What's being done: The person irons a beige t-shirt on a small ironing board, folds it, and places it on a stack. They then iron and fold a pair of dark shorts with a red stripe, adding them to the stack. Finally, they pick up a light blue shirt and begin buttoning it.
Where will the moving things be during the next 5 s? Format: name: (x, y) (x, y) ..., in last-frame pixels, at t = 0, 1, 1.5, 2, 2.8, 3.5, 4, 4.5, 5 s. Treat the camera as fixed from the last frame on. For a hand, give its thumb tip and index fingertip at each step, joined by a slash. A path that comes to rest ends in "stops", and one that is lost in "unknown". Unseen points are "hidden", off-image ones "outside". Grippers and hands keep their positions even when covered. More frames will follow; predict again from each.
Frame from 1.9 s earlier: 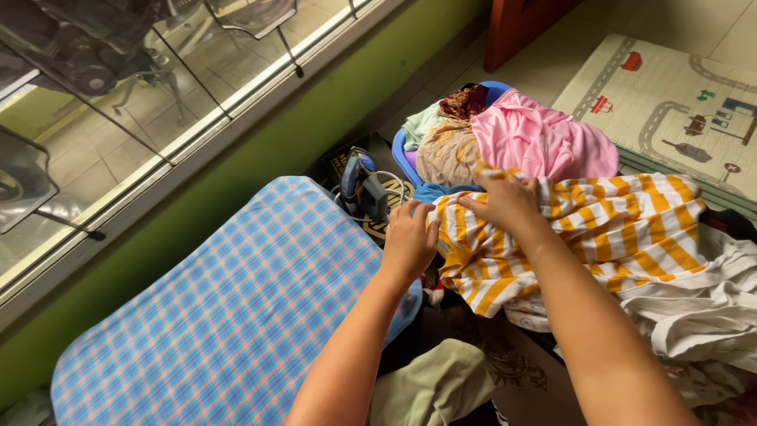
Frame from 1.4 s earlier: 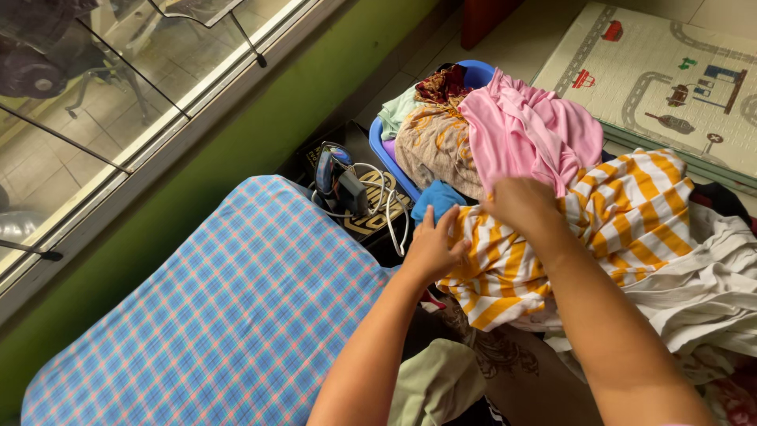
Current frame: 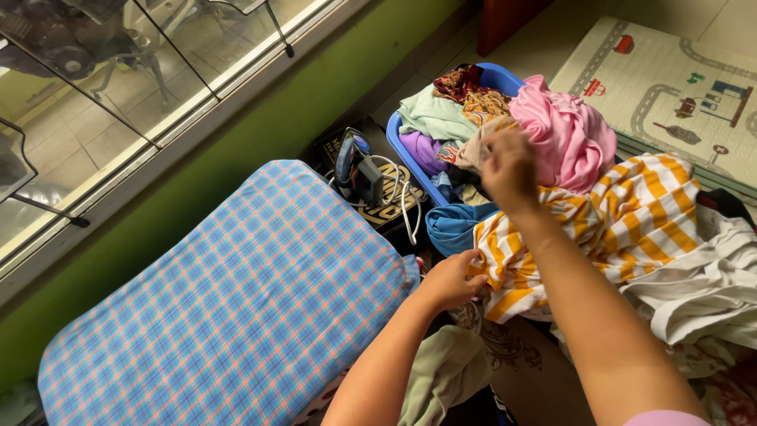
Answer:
light blue polo shirt: (442, 183) (442, 183) (457, 166) (455, 126) (270, 192) (93, 317) (129, 395) outside outside
yellow and white striped shirt: (591, 231) (457, 295) stops
beige patterned garment: (487, 142) (511, 133) (511, 133) (511, 133) (511, 133) (511, 133) hidden hidden hidden
left hand: (485, 279)/(478, 251) (446, 240)/(447, 224) (422, 236)/(422, 223) (433, 197)/(398, 162) (189, 169)/(197, 148) (33, 370)/(51, 351) (133, 375)/(103, 348) outside outside
right hand: (494, 159)/(490, 146) (454, 205)/(444, 179) (482, 149)/(481, 150) (501, 77)/(487, 68) (373, 209)/(386, 170) (39, 348)/(0, 276) (215, 353)/(215, 305) (201, 270)/(196, 264) (278, 144)/(279, 132)

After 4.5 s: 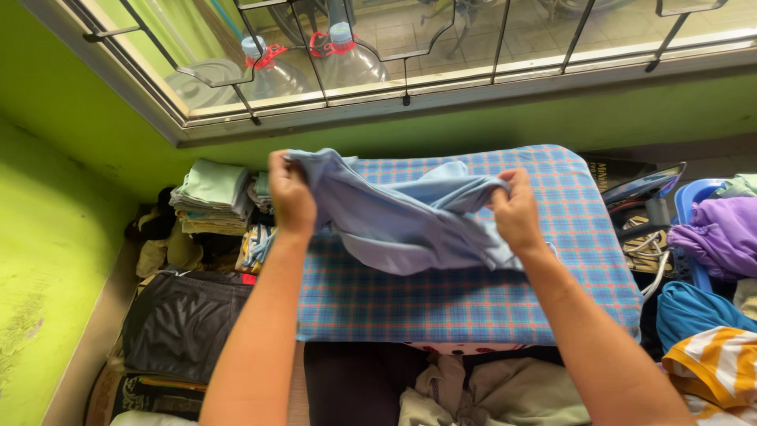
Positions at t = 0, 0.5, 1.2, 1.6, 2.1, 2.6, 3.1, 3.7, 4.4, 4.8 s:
light blue polo shirt: (405, 220) (425, 228) (454, 232) (451, 216) (428, 236) (436, 242) (432, 239) (431, 231) stops
left hand: (293, 162)/(302, 157) (187, 192)/(191, 188) (427, 294)/(426, 279) (335, 201)/(344, 197) (311, 186)/(299, 167) (432, 272)/(429, 267) (433, 258)/(427, 257) (428, 233)/(431, 233) stops
right hand: (494, 184)/(495, 178) (670, 134)/(681, 125) (524, 277)/(512, 248) (530, 222)/(526, 202) (511, 179)/(520, 167) (459, 267)/(455, 253) (459, 258)/(458, 252) (431, 232)/(445, 236) (435, 236)/(440, 234) (440, 239)/(443, 236)

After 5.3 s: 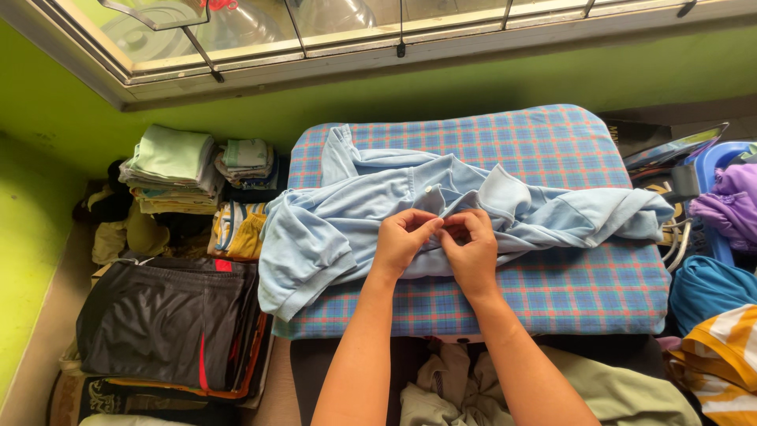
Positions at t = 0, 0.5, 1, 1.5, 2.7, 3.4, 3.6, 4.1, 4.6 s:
left hand: (436, 221)/(437, 220) (430, 222)/(426, 220) (440, 232)/(437, 225) (437, 208)/(435, 202) (440, 213)/(442, 209) (431, 221)/(418, 211) (433, 219)/(423, 207) (318, 200)/(318, 182) (437, 181)/(438, 170)
right hand: (437, 229)/(444, 223) (438, 226)/(442, 223) (453, 215)/(455, 215) (452, 217)/(454, 215) (446, 221)/(449, 217) (442, 222)/(443, 222) (443, 223)/(443, 223) (525, 223)/(529, 200) (487, 185)/(492, 170)

